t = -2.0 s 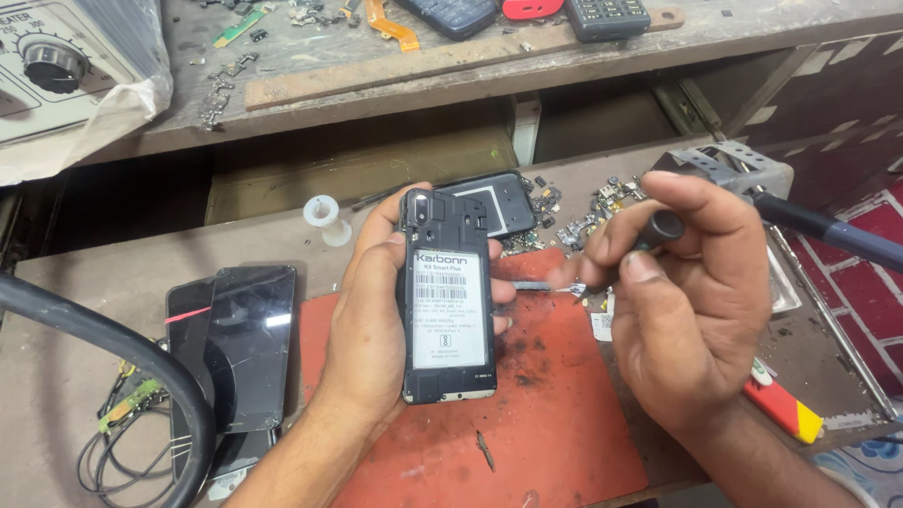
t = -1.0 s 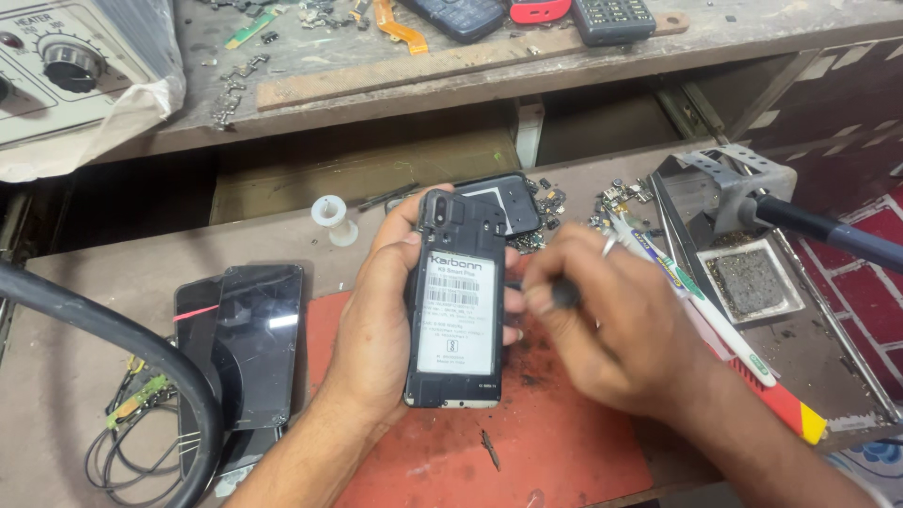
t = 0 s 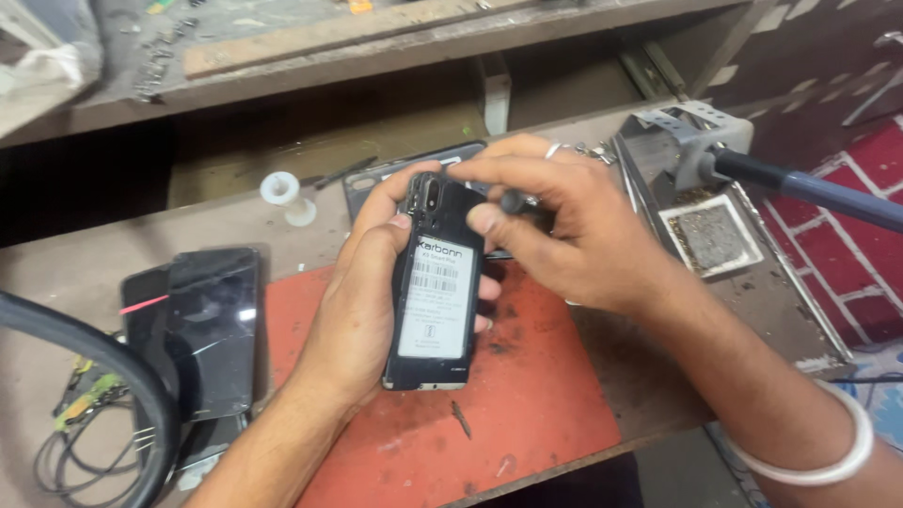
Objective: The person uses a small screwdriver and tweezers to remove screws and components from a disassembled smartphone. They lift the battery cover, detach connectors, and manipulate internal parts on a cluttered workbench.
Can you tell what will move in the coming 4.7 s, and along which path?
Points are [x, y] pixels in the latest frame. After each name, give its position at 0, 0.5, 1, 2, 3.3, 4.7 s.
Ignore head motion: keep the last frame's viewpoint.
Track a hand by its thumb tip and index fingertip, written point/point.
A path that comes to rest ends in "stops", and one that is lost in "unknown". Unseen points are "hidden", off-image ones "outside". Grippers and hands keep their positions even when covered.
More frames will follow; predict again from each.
Karbonn smartphone body: [436, 282] [448, 296] [460, 302] [463, 313] [447, 303] [356, 252]
small screwdriver: [514, 203] [540, 210] [559, 202] [548, 196] [600, 164] [615, 169]
black phone midframe with camera cover: [447, 223] [472, 234] [488, 239] [483, 244] [465, 233] [563, 135]
small black phone speaker cover: [429, 374] [440, 382] [448, 392] [451, 409] [440, 397] [399, 337]
left hand: [395, 218]/[440, 170] [420, 234]/[455, 187] [435, 234]/[471, 188] [429, 238]/[480, 206] [409, 222]/[458, 187] [272, 189]/[291, 115]
right hand: [479, 216]/[456, 180] [487, 234]/[491, 202] [498, 220]/[497, 219] [501, 216]/[500, 234] [548, 148]/[538, 173] [562, 147]/[588, 95]

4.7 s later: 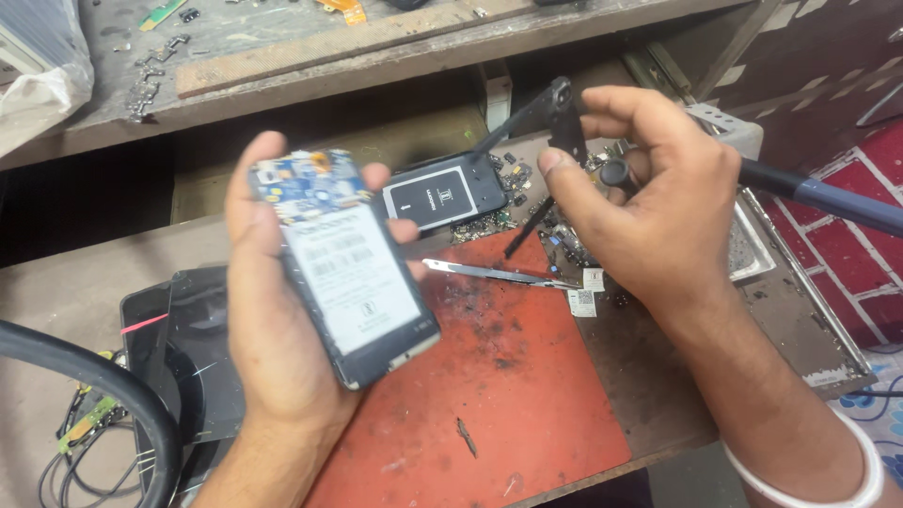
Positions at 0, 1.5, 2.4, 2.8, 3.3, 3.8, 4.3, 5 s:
Karbonn smartphone body: [344, 268] [385, 254] [365, 244] [361, 239] [361, 238] [390, 233] [385, 213] [384, 210]
small screwdriver: [612, 175] [535, 235] [581, 191] hidden hidden hidden hidden [558, 180]
metal tweezers: [494, 274] [494, 274] [494, 274] [494, 274] [493, 198] [553, 187] [562, 205] [579, 230]
black phone midframe with camera cover: [556, 144] [491, 187] stops
small black phone speaker cover: [391, 356] [412, 347] [403, 330] [404, 325] [407, 326] [445, 304] [440, 290] [438, 290]
left hand: [253, 207]/[273, 128] [310, 208]/[367, 148] [282, 202]/[339, 142] [273, 201]/[330, 137] [361, 222]/[347, 163] [403, 261]/[338, 169] [409, 251]/[330, 160] [409, 252]/[358, 166]
right hand: [556, 153]/[583, 99] [499, 236]/[488, 220] [561, 186]/[577, 138] [542, 226]/[550, 191] [531, 231]/[519, 202] [530, 228]/[535, 179] [532, 233]/[530, 203] [530, 250]/[545, 226]

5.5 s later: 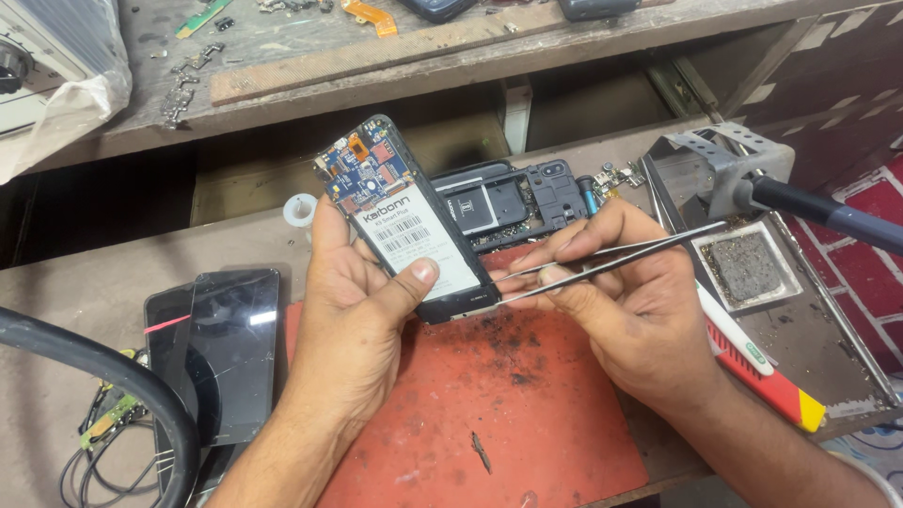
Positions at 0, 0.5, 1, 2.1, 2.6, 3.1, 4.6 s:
Karbonn smartphone body: [406, 219] [404, 215] [400, 217] [455, 239] [460, 241] [430, 223] [380, 207]
metal tweezers: [614, 258] [616, 260] [603, 274] [596, 265] [556, 300] [595, 256] [585, 204]
small black phone speaker cover: [460, 303] [460, 301] [461, 302] [465, 339] [457, 353] [453, 342] [509, 198]
left hand: [433, 265]/[383, 174] [431, 263]/[378, 167] [436, 266]/[390, 173] [454, 285]/[403, 151] [459, 283]/[414, 161] [437, 263]/[387, 162] [385, 243]/[309, 155]
right hand: [556, 280]/[573, 257] [556, 279]/[576, 259] [556, 284]/[580, 268] [540, 303]/[542, 284] [516, 336]/[507, 328] [567, 298]/[559, 274] [544, 207]/[555, 218]

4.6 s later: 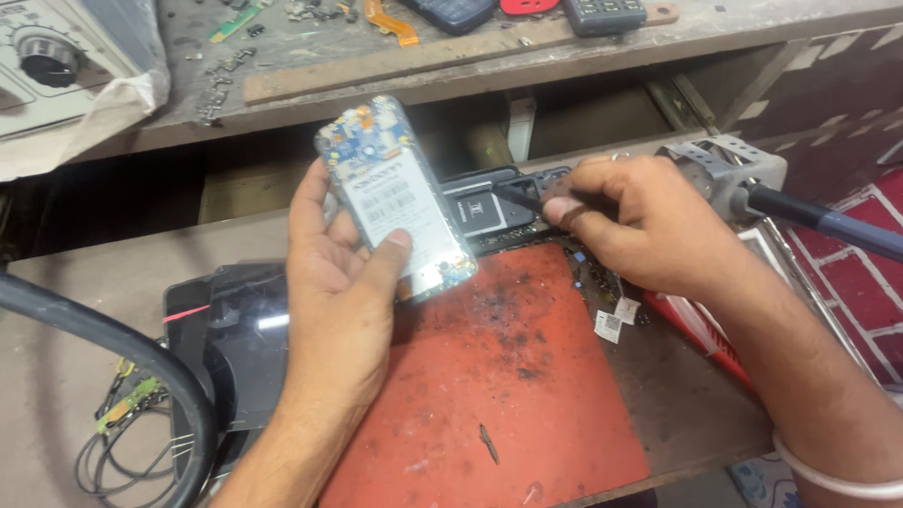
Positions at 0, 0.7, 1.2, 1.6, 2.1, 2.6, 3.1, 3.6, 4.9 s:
Karbonn smartphone body: [397, 200] [429, 224] [398, 209] [390, 211] [376, 201] [402, 203] [450, 210] [455, 216] [469, 237]
metal tweezers: [593, 203] [548, 232] [558, 167] [547, 171] [553, 148] [530, 205] [572, 227] [579, 230] [579, 232]
small black phone speaker cover: [519, 196] [492, 251] [470, 234] [460, 231] [483, 173] [479, 209] hidden hidden hidden
left hand: [401, 234]/[332, 150] [461, 251]/[464, 250] [431, 236]/[434, 238] [421, 231]/[425, 233] [408, 213]/[415, 207] [408, 233]/[430, 207] [438, 249]/[394, 141] [435, 248]/[368, 140] [435, 241]/[447, 193]
right hand: [553, 206]/[563, 217] [516, 253]/[512, 232] [532, 181]/[525, 173] [524, 183]/[521, 167] [512, 188]/[512, 173] [517, 206]/[498, 179] [519, 247]/[504, 235] [522, 256]/[510, 243] [524, 252]/[518, 246]

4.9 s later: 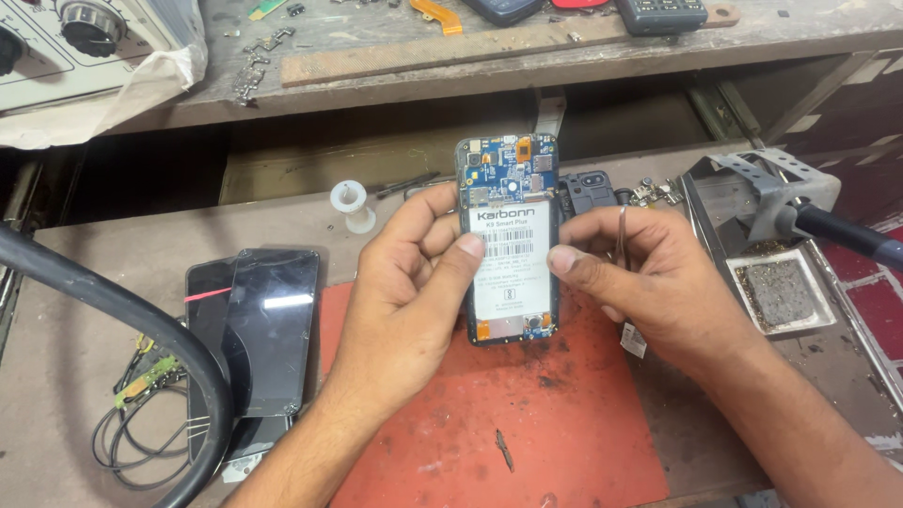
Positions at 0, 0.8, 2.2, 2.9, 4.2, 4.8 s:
metal tweezers: [622, 243] [665, 179] [639, 191] [650, 193] [659, 189] [660, 192]
left hand: [475, 242]/[490, 193] [478, 251]/[484, 202] [483, 256]/[489, 202] stops
right hand: [563, 259]/[555, 252] [667, 182]/[648, 167] [633, 195]/[626, 179] [637, 194]/[627, 186] [645, 197]/[635, 181] [643, 201]/[634, 187]

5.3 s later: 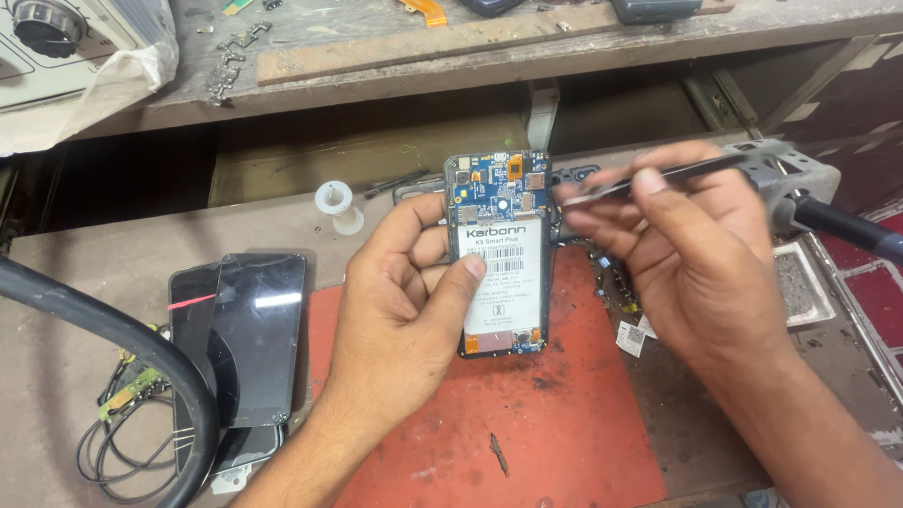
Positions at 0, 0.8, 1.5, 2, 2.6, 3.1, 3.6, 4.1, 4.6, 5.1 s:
Karbonn smartphone body: [499, 254] [499, 263] [498, 262] [500, 261] [502, 261] [503, 263] [500, 261] [499, 263] [497, 277] [496, 275]
metal tweezers: [652, 179] [662, 211] [654, 210] [656, 211] [657, 215] [657, 210] [657, 210] [644, 208] [626, 219] [630, 229]
left hand: [475, 261]/[477, 204] [472, 260]/[476, 199] [471, 262]/[475, 201] [471, 260]/[475, 201] [474, 259]/[481, 202] [476, 262]/[483, 204] [473, 260]/[480, 201] [473, 261]/[480, 199] [468, 242]/[483, 221] [476, 246]/[480, 205]
right hand: [650, 175]/[643, 164] [619, 212]/[638, 208] [614, 210]/[641, 201] [619, 212]/[640, 202] [609, 216]/[641, 209] [620, 210]/[644, 202] [619, 213]/[644, 203] [607, 217]/[627, 193] [593, 228]/[612, 202] [588, 237]/[591, 217]

